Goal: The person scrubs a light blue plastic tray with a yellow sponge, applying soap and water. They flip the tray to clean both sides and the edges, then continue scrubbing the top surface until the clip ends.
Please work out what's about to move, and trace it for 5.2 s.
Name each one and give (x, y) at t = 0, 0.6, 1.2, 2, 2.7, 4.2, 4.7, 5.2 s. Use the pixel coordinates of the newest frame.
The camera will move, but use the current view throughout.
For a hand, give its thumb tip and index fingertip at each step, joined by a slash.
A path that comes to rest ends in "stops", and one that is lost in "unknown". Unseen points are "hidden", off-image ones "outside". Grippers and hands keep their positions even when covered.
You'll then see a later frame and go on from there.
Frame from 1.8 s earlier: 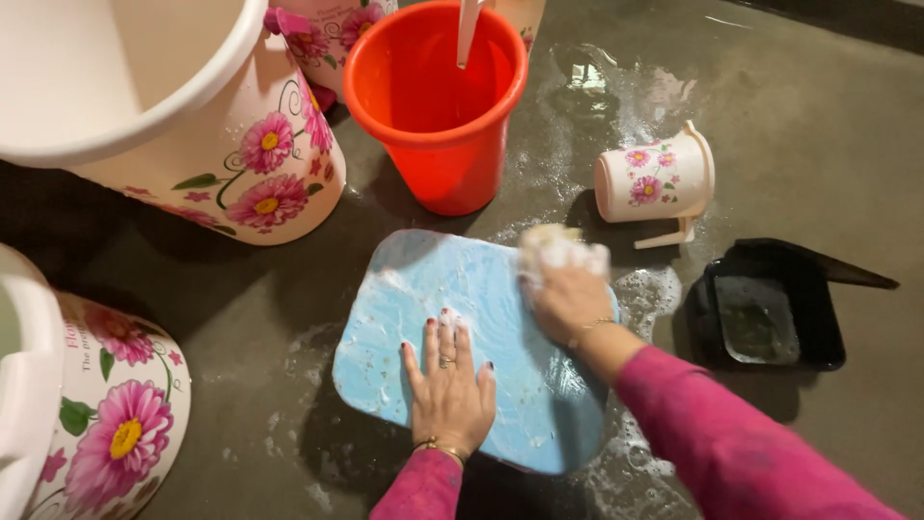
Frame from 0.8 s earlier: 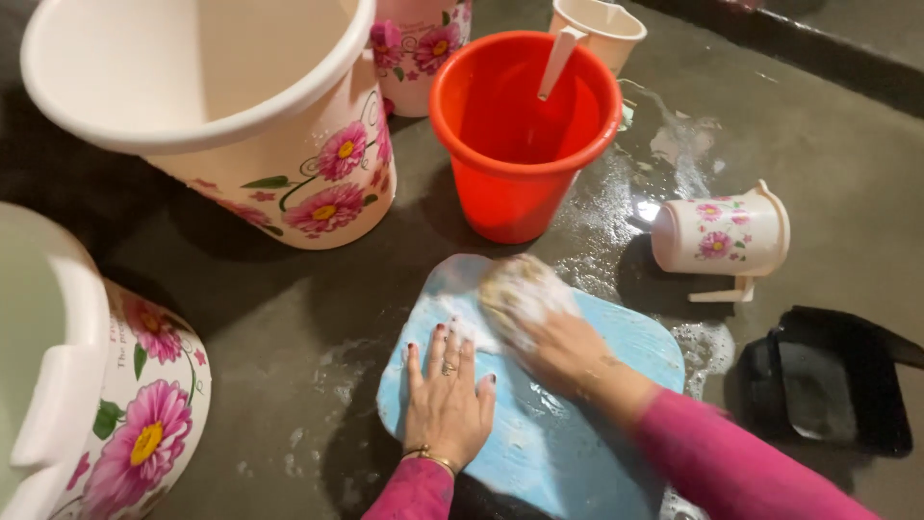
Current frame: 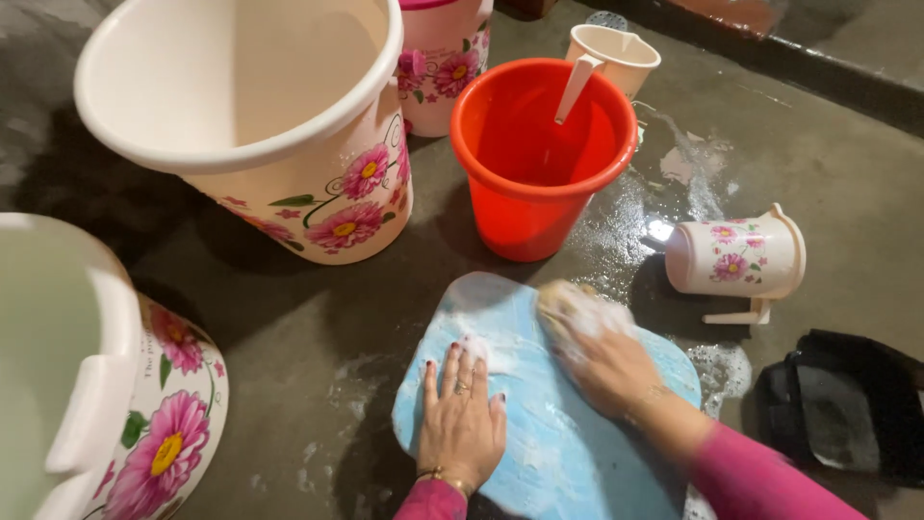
yellow soapy sponge: (577, 313) (487, 283) (510, 286) (456, 327) (481, 313) (565, 376) (529, 307) (582, 364)
left hand: (502, 401)/(477, 358) (491, 397)/(468, 358) (478, 395)/(437, 348) (453, 405)/(409, 349) (470, 392)/(430, 343) (522, 425)/(506, 371) (479, 398)/(453, 353) (475, 395)/(437, 349)
right hand: (560, 350)/(548, 311) (480, 328)/(477, 290) (497, 331)/(501, 311) (464, 361)/(464, 330) (479, 350)/(467, 312) (566, 411)/(556, 365) (514, 353)/(501, 316) (570, 410)/(550, 363)

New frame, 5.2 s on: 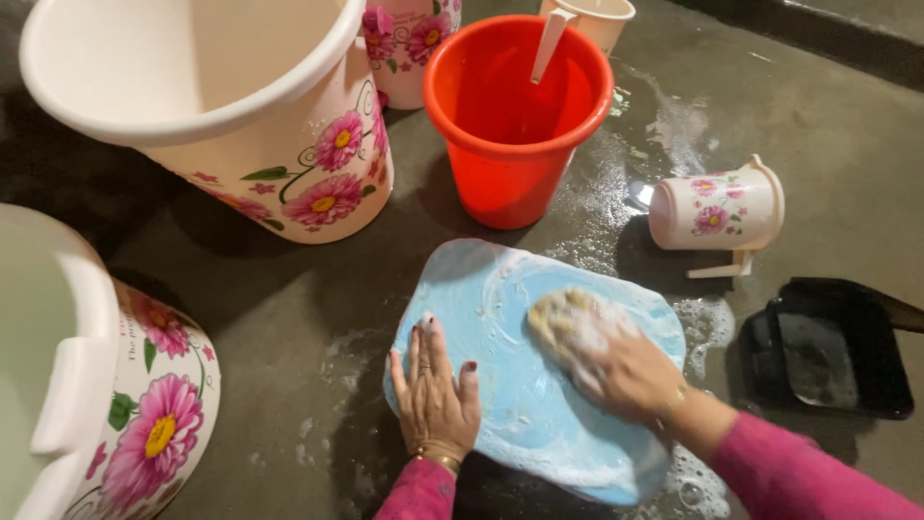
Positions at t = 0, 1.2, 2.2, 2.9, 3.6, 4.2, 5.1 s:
yellow soapy sponge: (572, 326) (519, 396) (607, 318) (600, 416) (636, 348) (652, 341) (653, 317)
left hand: (468, 362)/(428, 320) (466, 360)/(425, 317) (518, 379)/(493, 336) stops
right hand: (562, 372)/(541, 328) (527, 440)/(497, 404) (612, 331)/(597, 300) (597, 411)/(583, 378) (621, 379)/(616, 363) (630, 364)/(620, 346) (641, 301)/(641, 294)

